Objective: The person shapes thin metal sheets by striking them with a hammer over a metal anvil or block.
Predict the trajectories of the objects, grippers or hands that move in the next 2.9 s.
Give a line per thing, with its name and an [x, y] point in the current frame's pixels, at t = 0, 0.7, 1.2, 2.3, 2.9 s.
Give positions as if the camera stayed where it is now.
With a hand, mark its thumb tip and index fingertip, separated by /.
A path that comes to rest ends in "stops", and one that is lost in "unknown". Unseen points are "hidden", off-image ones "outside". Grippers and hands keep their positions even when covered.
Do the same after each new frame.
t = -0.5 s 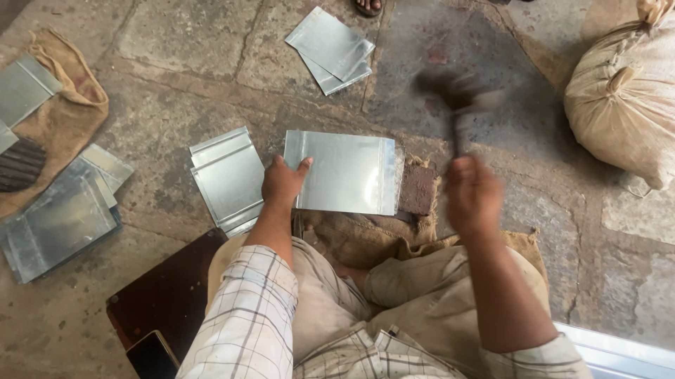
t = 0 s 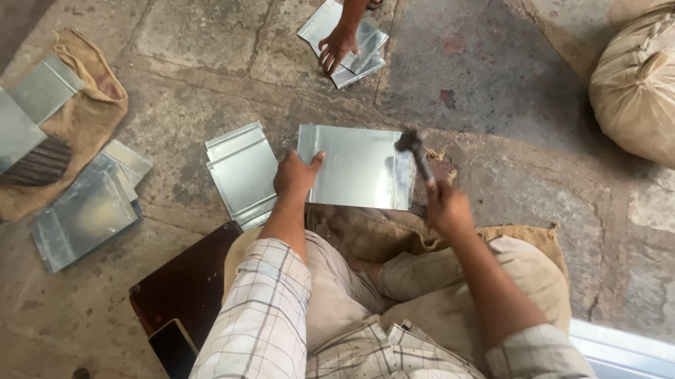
dark metal hammer: [419, 158] [415, 152] [434, 159] [526, 101] [438, 133]
right hand: [428, 186]/[428, 198] [426, 183]/[426, 195] [438, 183]/[429, 197] [489, 159]/[476, 159] [432, 161]/[432, 168]

